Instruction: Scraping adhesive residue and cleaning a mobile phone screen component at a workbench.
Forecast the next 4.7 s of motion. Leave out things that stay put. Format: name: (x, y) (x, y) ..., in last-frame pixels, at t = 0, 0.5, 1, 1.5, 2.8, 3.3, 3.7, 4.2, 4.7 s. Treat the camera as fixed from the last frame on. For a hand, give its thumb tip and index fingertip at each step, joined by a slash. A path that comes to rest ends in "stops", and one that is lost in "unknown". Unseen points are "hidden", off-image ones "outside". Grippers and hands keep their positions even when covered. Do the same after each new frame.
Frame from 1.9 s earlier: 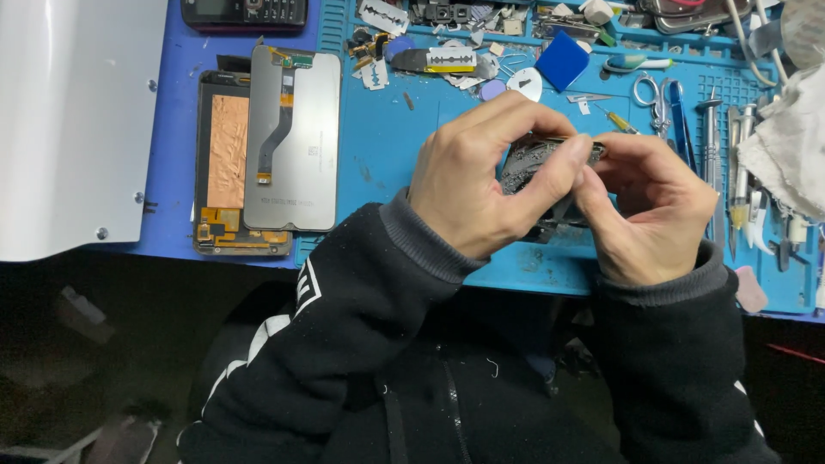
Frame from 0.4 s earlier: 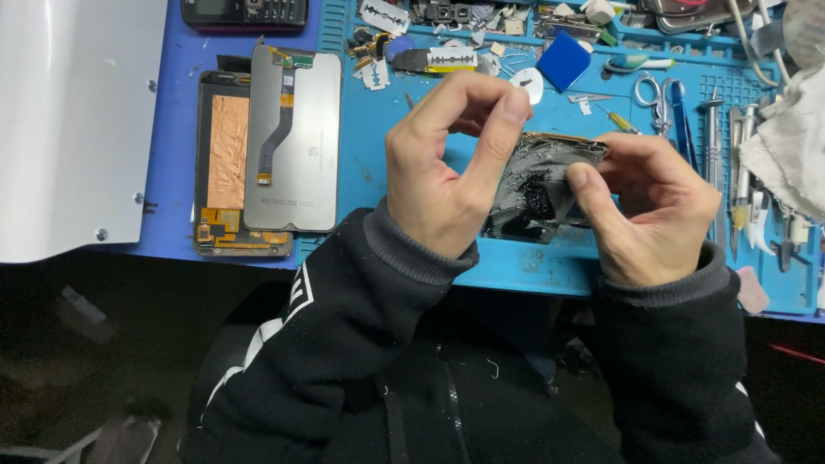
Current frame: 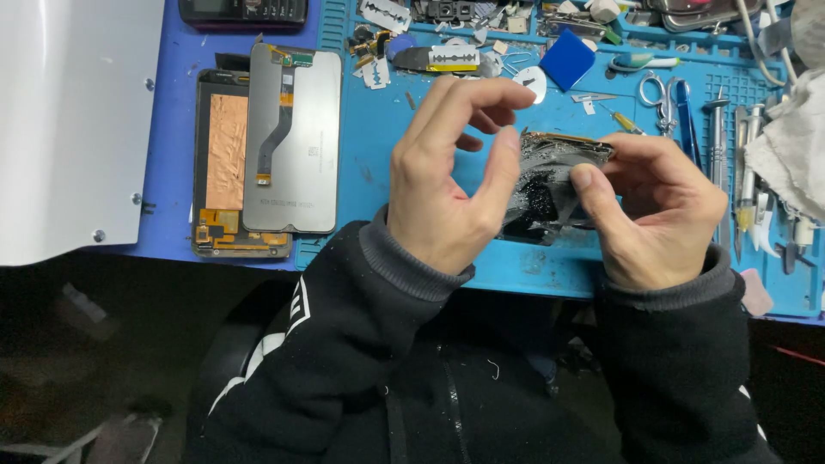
left hand: (512, 144)/(526, 104) (549, 157)/(559, 137) (524, 120)/(509, 123) (555, 141)/(541, 139) (537, 152)/(559, 136) (554, 153)/(556, 146) (568, 156)/(554, 142) (566, 161)/(560, 147) (549, 152)/(557, 143)

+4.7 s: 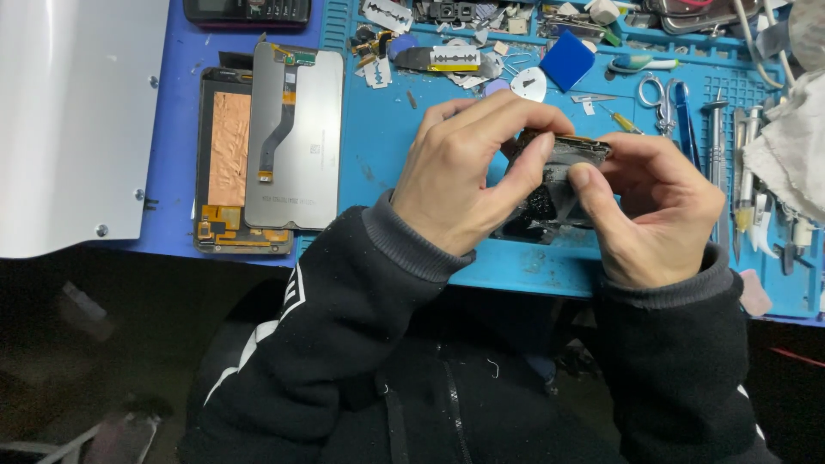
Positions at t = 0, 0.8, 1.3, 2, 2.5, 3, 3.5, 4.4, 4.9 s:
left hand: (554, 149)/(563, 140) (573, 147)/(556, 141) (542, 146)/(553, 139) (568, 165)/(561, 146) (538, 146)/(553, 132) (554, 137)/(526, 149) (536, 141)/(526, 149) (541, 139)/(524, 134) (530, 137)/(521, 147)

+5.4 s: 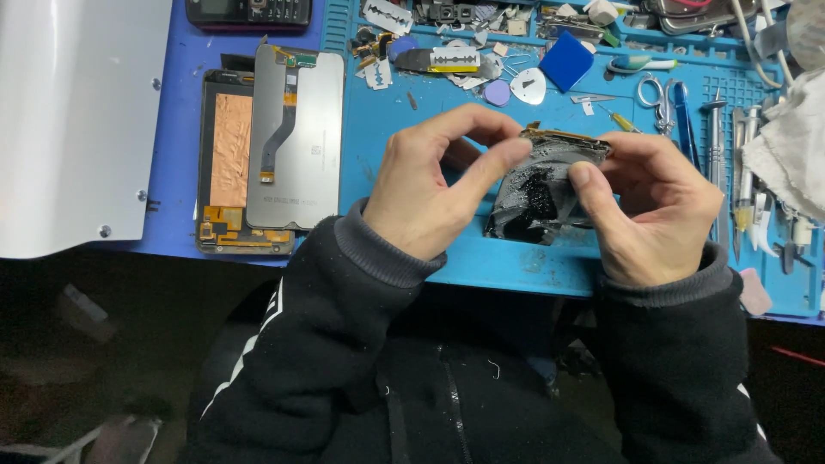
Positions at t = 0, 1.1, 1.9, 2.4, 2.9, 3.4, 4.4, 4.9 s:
phone screen panel with adhesive residue: (545, 187) (548, 188) (545, 189) (545, 189) (545, 189) (562, 184) (545, 196) (568, 211)
left hand: (520, 153)/(522, 141) (528, 200)/(526, 139) (522, 151)/(517, 144) (516, 150)/(511, 143) (514, 164)/(518, 144) (532, 180)/(495, 106) (516, 222)/(577, 147) (543, 220)/(617, 173)
right hand: (578, 174)/(598, 145) (578, 175)/(599, 145) (577, 176)/(596, 147) (576, 175)/(595, 147) (576, 177)/(597, 146) (598, 173)/(622, 149) (633, 240)/(646, 210) (649, 191)/(624, 164)

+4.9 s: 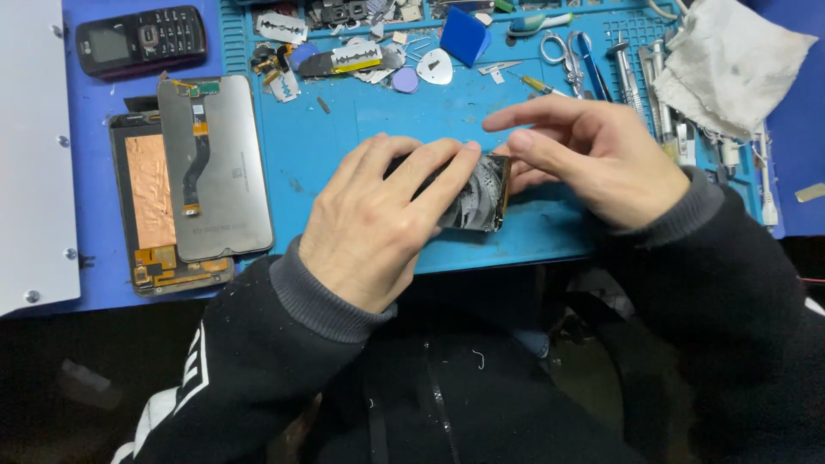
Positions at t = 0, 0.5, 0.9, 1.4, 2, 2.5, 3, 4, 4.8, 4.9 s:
phone screen panel with adhesive residue: (445, 188) (431, 185) (441, 174) (445, 159) (460, 153) (468, 159) (468, 163) (355, 231) (334, 236) (355, 236)
white cleaning cloth: (726, 67) (726, 67) (726, 67) (726, 67) (726, 67) (747, 29) outside (514, 164) stops
left hand: (418, 203)/(469, 140) (429, 226)/(446, 104) (447, 206)/(443, 114) (454, 197)/(462, 113) (471, 192)/(474, 117) (475, 203)/(480, 119) (476, 206)/(481, 123) (368, 263)/(354, 202) (347, 262)/(335, 210) (365, 264)/(357, 212)
right hand: (518, 150)/(495, 127) (489, 151)/(481, 124) (494, 142)/(486, 111) (534, 117)/(536, 74) outside outside outside (539, 180)/(553, 201) (482, 183)/(495, 212) (509, 194)/(518, 226)

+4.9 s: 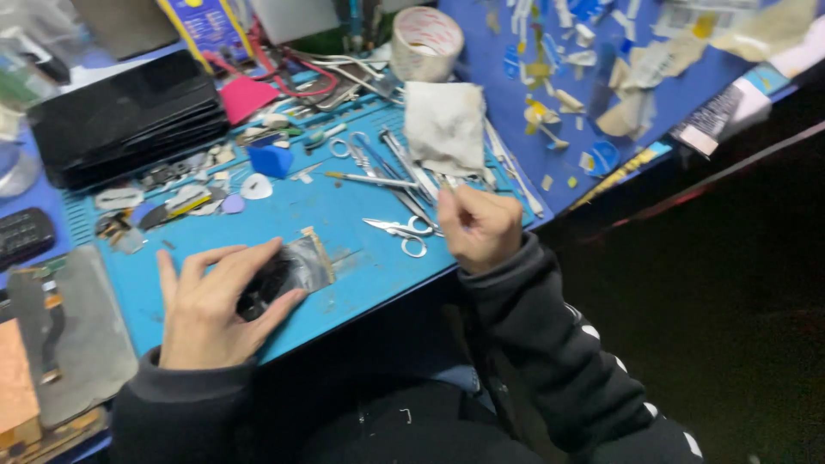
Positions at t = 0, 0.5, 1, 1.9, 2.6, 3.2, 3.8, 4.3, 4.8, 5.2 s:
phone screen panel with adhesive residue: (284, 275) (303, 302) (303, 309) (291, 313) (277, 320) stops
blue plastic scraper card: (269, 160) (269, 160) (279, 201) (316, 342) (307, 349) (320, 342) (341, 337) (503, 286) (385, 329) (328, 344)
left hand: (302, 304)/(280, 247) (331, 325)/(314, 273) (324, 331)/(308, 279) (315, 338)/(301, 288) (296, 325)/(277, 296) (281, 311)/(279, 301) (279, 310)/(277, 301) (278, 307)/(277, 299) (276, 305)/(276, 298) (275, 301)/(276, 294)
right hand: (447, 194)/(463, 227) (454, 234)/(469, 252) (336, 180)/(347, 170) (423, 325)/(393, 287) (411, 333)/(401, 313) (415, 314)/(413, 298) (426, 318)/(421, 308) (567, 287)/(551, 261) (460, 318)/(449, 299) (420, 325)/(410, 307)

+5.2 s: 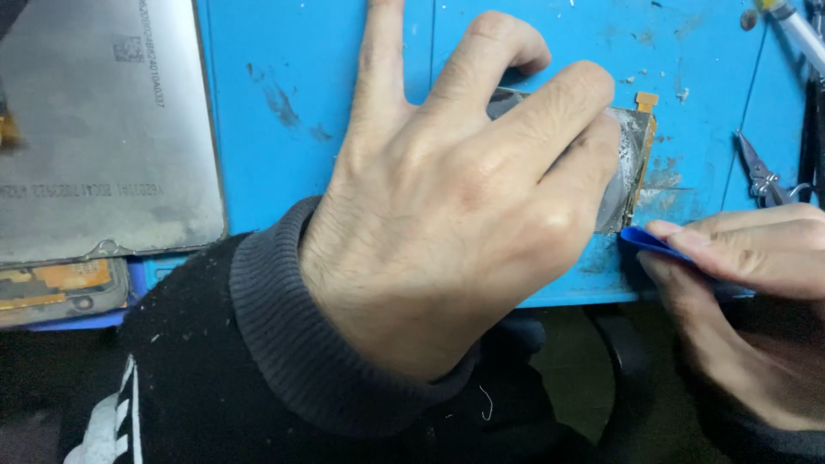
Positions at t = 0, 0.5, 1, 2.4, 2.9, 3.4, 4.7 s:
blue plastic scraper card: (657, 245) (679, 237) (650, 239) hidden hidden (652, 232) (648, 237)
left hand: (567, 124)/(578, 111) (580, 129)/(591, 121) (580, 123)/(587, 116) (577, 120)/(586, 123) (573, 116)/(581, 119) (568, 117)/(577, 124) (578, 133)/(583, 130)
right hand: (651, 258)/(672, 229) (673, 256)/(666, 222) (650, 249)/(669, 228) unknown

